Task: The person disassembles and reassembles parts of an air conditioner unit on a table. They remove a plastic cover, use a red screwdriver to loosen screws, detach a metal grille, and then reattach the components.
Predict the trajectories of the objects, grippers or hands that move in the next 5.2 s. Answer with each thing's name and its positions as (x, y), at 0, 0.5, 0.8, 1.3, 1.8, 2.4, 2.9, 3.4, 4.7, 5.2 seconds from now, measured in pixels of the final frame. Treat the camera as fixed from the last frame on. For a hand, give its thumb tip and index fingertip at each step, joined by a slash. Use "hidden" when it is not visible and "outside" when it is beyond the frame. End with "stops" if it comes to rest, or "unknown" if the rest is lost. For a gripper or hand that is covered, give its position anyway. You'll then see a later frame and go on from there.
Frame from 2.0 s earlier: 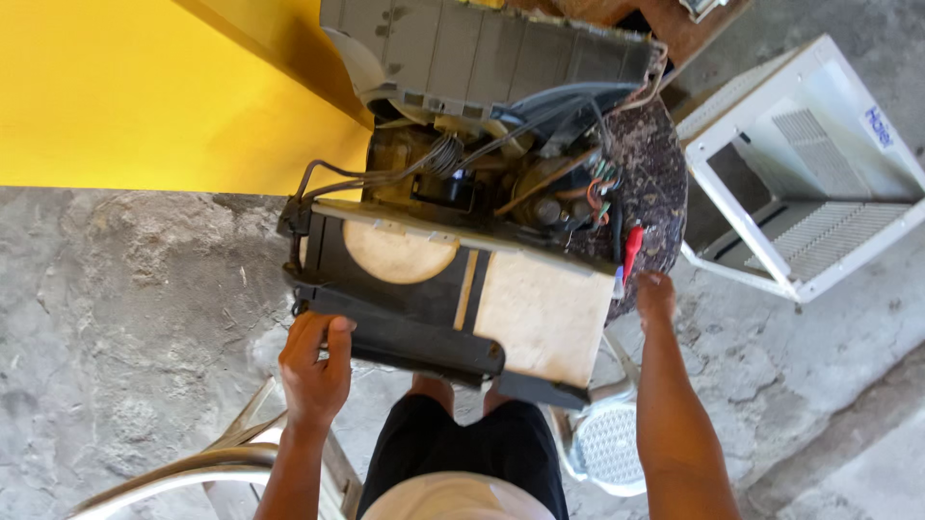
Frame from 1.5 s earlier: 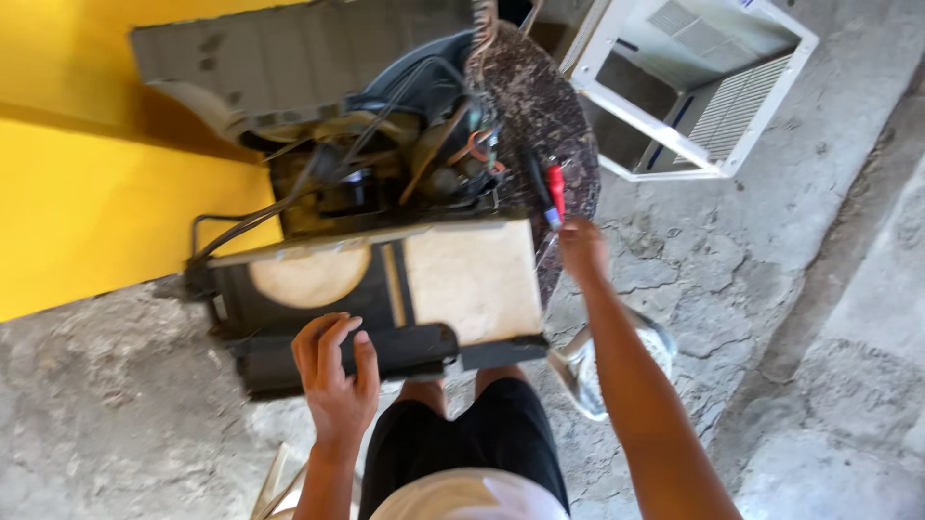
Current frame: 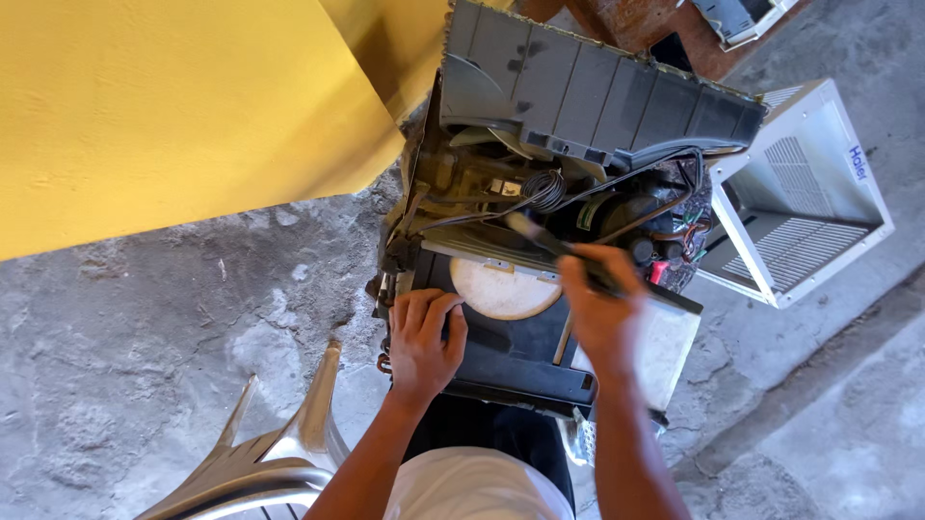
black-handled cleaning brush: (567, 254) (500, 227) (490, 223) (564, 172) (531, 174) (488, 179) (483, 174) (520, 198) (487, 241) (556, 248)
right hand: (569, 264)/(576, 254) (489, 230)/(503, 221) (474, 226)/(492, 207) (556, 177)/(573, 176) (528, 158)/(544, 175) (490, 163)/(498, 183) (509, 154)/(501, 174) (575, 184)/(567, 194) (506, 251)/(506, 250) (573, 251)/(575, 249)

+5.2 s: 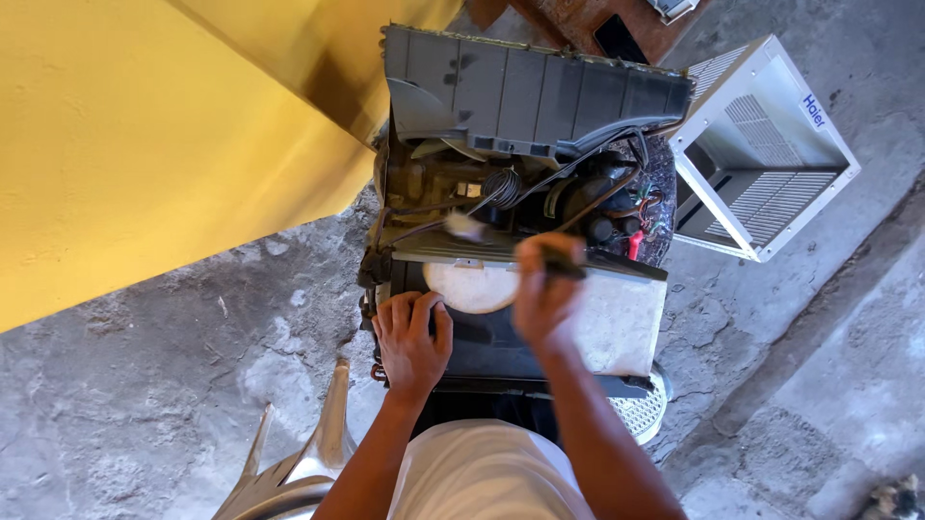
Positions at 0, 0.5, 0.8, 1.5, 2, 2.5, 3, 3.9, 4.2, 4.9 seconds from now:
black-handled cleaning brush: (517, 247) (554, 234) (535, 244) (539, 236) (516, 218) (431, 173) (426, 167) (434, 122) (439, 162) (595, 177)
right hand: (534, 247)/(537, 245) (563, 241)/(569, 238) (541, 265)/(550, 260) (529, 231)/(541, 226) (510, 216)/(518, 213) (418, 179)/(427, 160) (426, 179)/(425, 161) (422, 131)/(440, 128) (441, 168)/(462, 163) (627, 170)/(620, 175)

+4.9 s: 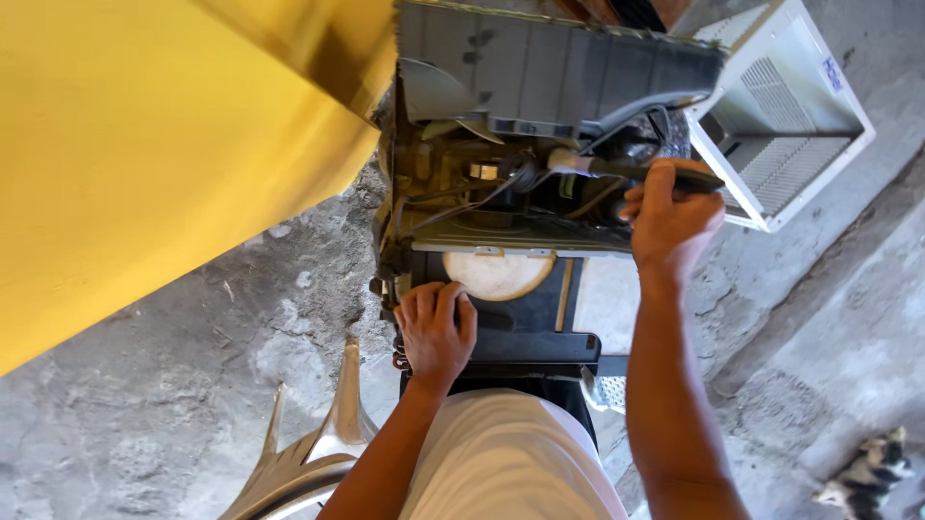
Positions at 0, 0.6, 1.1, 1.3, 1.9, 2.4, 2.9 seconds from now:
black-handled cleaning brush: (630, 170) (622, 203) (895, 326) (752, 300) (582, 256) (603, 252) (603, 252)
red screwdriver: (651, 228) (651, 228) (651, 228) (651, 228) (651, 228) (628, 211) hidden
left hand: (463, 296)/(458, 288) (465, 298)/(461, 290) (464, 299)/(461, 292) (474, 307)/(471, 300) (572, 335)/(555, 315) (582, 305)/(579, 291) (581, 212)/(573, 193)
right hand: (662, 160)/(654, 165) (600, 193)/(608, 191) outside (789, 275)/(770, 278) (574, 238)/(584, 226) (610, 199)/(608, 194) (596, 173)/(586, 157)

